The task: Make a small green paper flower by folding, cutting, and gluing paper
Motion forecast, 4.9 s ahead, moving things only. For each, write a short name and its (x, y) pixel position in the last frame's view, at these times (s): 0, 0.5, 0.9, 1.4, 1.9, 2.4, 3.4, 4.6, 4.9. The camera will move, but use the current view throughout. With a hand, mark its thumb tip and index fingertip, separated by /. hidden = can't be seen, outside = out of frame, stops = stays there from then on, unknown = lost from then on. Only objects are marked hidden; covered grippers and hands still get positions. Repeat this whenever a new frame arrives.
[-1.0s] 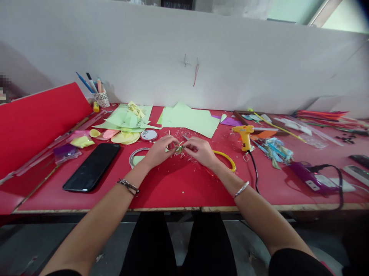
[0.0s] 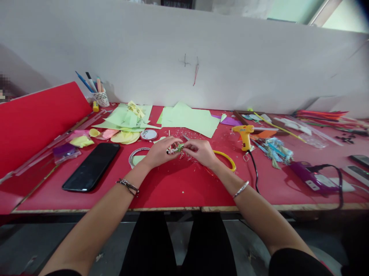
green folded paper petal cluster: (177, 149) (182, 154) stops
left hand: (181, 152)/(182, 143) (181, 156)/(184, 146) (182, 158)/(179, 152) (184, 162)/(180, 154) (183, 163)/(180, 157) (182, 161)/(181, 156) (182, 160)/(181, 158) (178, 155)/(180, 156) (178, 155)/(180, 156)
right hand: (183, 149)/(182, 150) (185, 149)/(186, 149) (187, 156)/(187, 148) (186, 157)/(183, 150) (192, 155)/(183, 151) (187, 158)/(181, 151) (184, 160)/(180, 152) (190, 157)/(180, 152) (189, 157)/(181, 152)

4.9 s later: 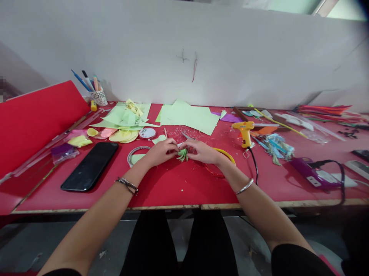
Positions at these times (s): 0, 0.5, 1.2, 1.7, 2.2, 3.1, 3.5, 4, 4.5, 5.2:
green folded paper petal cluster: (183, 154) (181, 155) (181, 155) (181, 155) (181, 155) (182, 155) (182, 154) (183, 148) (183, 144) (164, 160)
small light green paper piece: (160, 138) (160, 138) (162, 141) (162, 139) (162, 139) (164, 142) (169, 148) (173, 148) (180, 144) (180, 143)
left hand: (177, 153)/(179, 154) (177, 152)/(177, 153) (164, 137)/(164, 133) (166, 141)/(163, 134) (166, 141)/(164, 135) (167, 138)/(165, 128) (176, 149)/(179, 133) (178, 152)/(180, 139) (179, 147)/(181, 144) (176, 143)/(177, 144)
right hand: (188, 155)/(179, 150) (186, 156)/(179, 150) (184, 159)/(173, 151) (182, 159)/(174, 154) (179, 159)/(175, 156) (182, 161)/(176, 155) (181, 160)/(176, 156) (182, 152)/(179, 150) (183, 150)/(179, 140) (185, 143)/(182, 140)

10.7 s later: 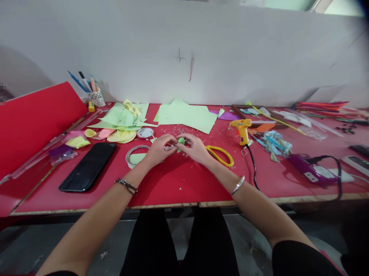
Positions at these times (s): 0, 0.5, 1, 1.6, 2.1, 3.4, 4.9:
green folded paper petal cluster: (162, 160) (162, 160) (162, 160) (161, 156) (163, 156) (171, 148) (171, 146)
left hand: (178, 146)/(178, 145) (176, 141)/(180, 139) (177, 144)/(181, 141) (168, 154)/(165, 145) (161, 160)/(165, 155) (173, 152)/(174, 152) (179, 148)/(178, 148)
right hand: (178, 145)/(176, 139) (178, 145)/(179, 139) (180, 145)/(178, 140) (182, 143)/(180, 142) (184, 139)/(184, 137) (181, 141)/(182, 140) (179, 142)/(181, 142)

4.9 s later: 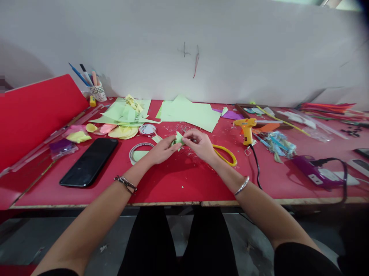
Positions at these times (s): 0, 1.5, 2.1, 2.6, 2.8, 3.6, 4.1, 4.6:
green folded paper petal cluster: (174, 143) (174, 144) (171, 143) (170, 141) (171, 141) (168, 139) (165, 139) (165, 139)
small light green paper piece: (179, 138) (182, 145) (180, 143) (179, 141) (180, 143) (180, 145) (177, 145) (178, 147)
left hand: (182, 146)/(181, 146) (184, 149)/(179, 144) (182, 144)/(177, 143) (178, 141)/(178, 140) (178, 141)/(180, 140) (178, 139)/(178, 137) (175, 136)/(175, 137) (175, 138)/(174, 137)
right hand: (182, 139)/(184, 140) (183, 140)/(181, 139) (183, 138)/(181, 133) (181, 142)/(182, 141) (182, 140)/(184, 139) (182, 139)/(184, 140) (183, 146)/(176, 142) (179, 147)/(176, 144)

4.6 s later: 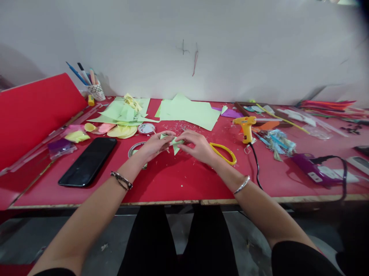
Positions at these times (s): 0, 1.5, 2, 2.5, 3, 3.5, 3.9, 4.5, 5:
green folded paper petal cluster: (164, 138) (164, 138) (164, 138) (165, 140) (165, 138) (166, 139) (166, 139) (171, 143) (173, 141)
small light green paper piece: (176, 146) (179, 144) (179, 144) (180, 147) (178, 140) (179, 142) (180, 143) (180, 139) (179, 138)
left hand: (174, 136)/(173, 136) (176, 137)/(175, 137) (176, 138)/(175, 138) (177, 140)/(177, 139) (175, 138)/(175, 138) (176, 141)/(177, 139) (177, 141)/(179, 139) (180, 146)/(178, 144) (180, 145)/(177, 144)
right hand: (178, 146)/(175, 143) (180, 141)/(176, 139) (182, 145)/(176, 140) (180, 144)/(178, 142) (182, 144)/(179, 142) (179, 142)/(179, 140) (178, 144)/(179, 142) (181, 138)/(186, 138) (179, 139)/(183, 137)

